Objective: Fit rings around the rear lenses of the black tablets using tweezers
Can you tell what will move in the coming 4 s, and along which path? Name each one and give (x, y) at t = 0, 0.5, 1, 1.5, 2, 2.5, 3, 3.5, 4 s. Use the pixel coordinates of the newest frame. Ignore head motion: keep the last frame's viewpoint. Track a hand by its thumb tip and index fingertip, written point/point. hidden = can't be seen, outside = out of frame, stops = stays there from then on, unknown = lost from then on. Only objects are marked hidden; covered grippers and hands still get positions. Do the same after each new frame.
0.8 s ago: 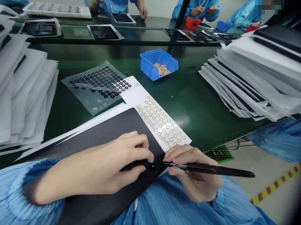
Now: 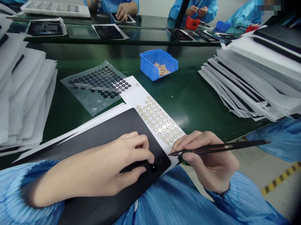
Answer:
black tweezers: (219, 148) (207, 160) (131, 73) (97, 74) (137, 98) (139, 98) (156, 63) (138, 83) (164, 93)
black tablet on foam sheet: (96, 159) (96, 159) (75, 172) hidden (119, 158) (109, 160) (62, 133) outside hidden
left hand: (141, 167)/(152, 171) (140, 168)/(151, 173) (141, 174)/(150, 169) (142, 169)/(150, 163) (121, 113)/(116, 116) (111, 102)/(109, 111) unknown
right hand: (181, 155)/(184, 152) (168, 166)/(172, 161) (114, 88)/(120, 91) (93, 92)/(100, 96) (129, 107)/(141, 116) (127, 114)/(133, 114) (135, 67)/(143, 92) (123, 94)/(139, 105) (154, 84)/(155, 99)

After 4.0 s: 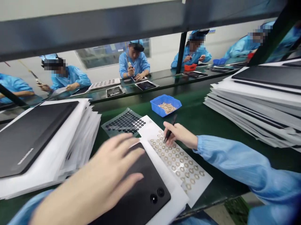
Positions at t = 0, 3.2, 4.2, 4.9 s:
black tweezers: (170, 129) hidden (161, 127) (161, 126)
stack of tablets and foam sheets: (47, 156) hidden (50, 137) (50, 137)
right hand: (161, 123)/(164, 134) (60, 126)/(58, 135) (154, 129)/(157, 128) (154, 128)/(157, 130)

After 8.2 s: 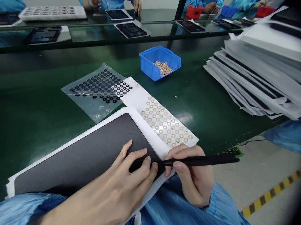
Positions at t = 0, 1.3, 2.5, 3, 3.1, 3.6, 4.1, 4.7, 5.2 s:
black tweezers: (200, 161) (235, 44) (100, 82) (113, 88) (112, 89) (112, 81) (110, 85) (106, 92) (104, 98)
black tablet on foam sheet: (89, 167) (97, 168) (97, 163) stops
clear sheet of black rings: (96, 90) (96, 90) hidden (98, 91) (95, 90) (90, 89) (86, 84) (82, 85) (83, 86)
gold adhesive ring: (155, 165) (172, 82) hidden hidden hidden hidden hidden hidden hidden
left hand: (146, 191)/(161, 172) (146, 182)/(151, 175) unknown
right hand: (176, 162)/(174, 159) (201, 57)/(196, 64) (95, 88)/(103, 92) (113, 96)/(114, 96) (111, 95)/(112, 96) (109, 90)/(111, 93) (105, 90)/(109, 94) (103, 95)/(107, 100) (104, 99)/(104, 102)

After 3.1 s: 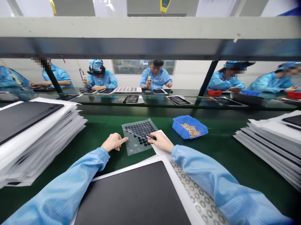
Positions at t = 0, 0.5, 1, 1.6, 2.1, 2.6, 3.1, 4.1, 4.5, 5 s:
black tweezers: (151, 137) (153, 132) (152, 135) (148, 139) (145, 142) (146, 143) (149, 143) (149, 139) (150, 139) (153, 137)
left hand: (127, 138)/(123, 144) (129, 136)/(126, 142) (142, 142)/(143, 143) (141, 144)/(142, 142) (141, 142)/(141, 142) (143, 143)/(139, 143) (142, 144)/(138, 144) (144, 145)/(135, 144) (145, 145)/(135, 144) (143, 148)/(135, 147)
right hand: (149, 141)/(150, 142) (150, 138)/(150, 140) (148, 137)/(149, 140) (146, 140)/(148, 145) (145, 143)/(144, 145) (145, 144)/(144, 146) (145, 143)/(146, 146) (146, 144)/(146, 147) (146, 144)/(146, 148) (146, 141)/(149, 143)

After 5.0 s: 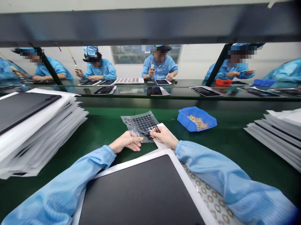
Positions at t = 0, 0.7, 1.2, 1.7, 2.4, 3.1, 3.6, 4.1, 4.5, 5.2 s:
black tweezers: (157, 130) (216, 213) (209, 209) (209, 208) (222, 207) (197, 143) (202, 143) (196, 134) (197, 134) (238, 210)
black tablet on foam sheet: (139, 195) (133, 195) (128, 195) (128, 195) (134, 210) (104, 134) (92, 142) (86, 139) stops
black tablet on foam sheet: hidden hidden hidden hidden hidden (143, 202) (143, 202) (143, 202) (143, 202) (131, 195)
black lens ring: (149, 133) outside outside outside outside (127, 110) hidden hidden hidden hidden
left hand: (147, 141)/(139, 140) outside/(189, 221) outside outside (166, 168)/(161, 150) (102, 107)/(99, 107) (108, 119)/(104, 116) (181, 157)/(180, 150) (182, 159)/(181, 151) outside/(197, 219)
right hand: (150, 134)/(153, 136) outside outside outside (207, 207)/(220, 223) (184, 144)/(188, 155) (191, 138)/(189, 154) (186, 132)/(190, 137) (185, 134)/(188, 138) (224, 199)/(222, 210)

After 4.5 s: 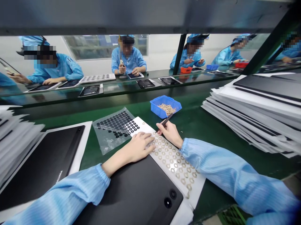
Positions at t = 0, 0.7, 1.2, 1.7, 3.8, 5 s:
black tweezers: (166, 121) (195, 173) (195, 173) (198, 174) (169, 93) (122, 130)
black tablet on foam sheet: (129, 194) (114, 199) (116, 197) (119, 194) (109, 224) (109, 224)
left hand: (156, 147)/(156, 140) (162, 204)/(168, 194) (159, 217)/(176, 204) (162, 214)/(177, 199) (132, 152)/(132, 157) (117, 133)/(119, 134)
right hand: (156, 123)/(159, 126) (185, 169)/(186, 178) (185, 172)/(186, 181) (185, 175)/(187, 184) (165, 98)/(167, 100) (118, 133)/(119, 134)

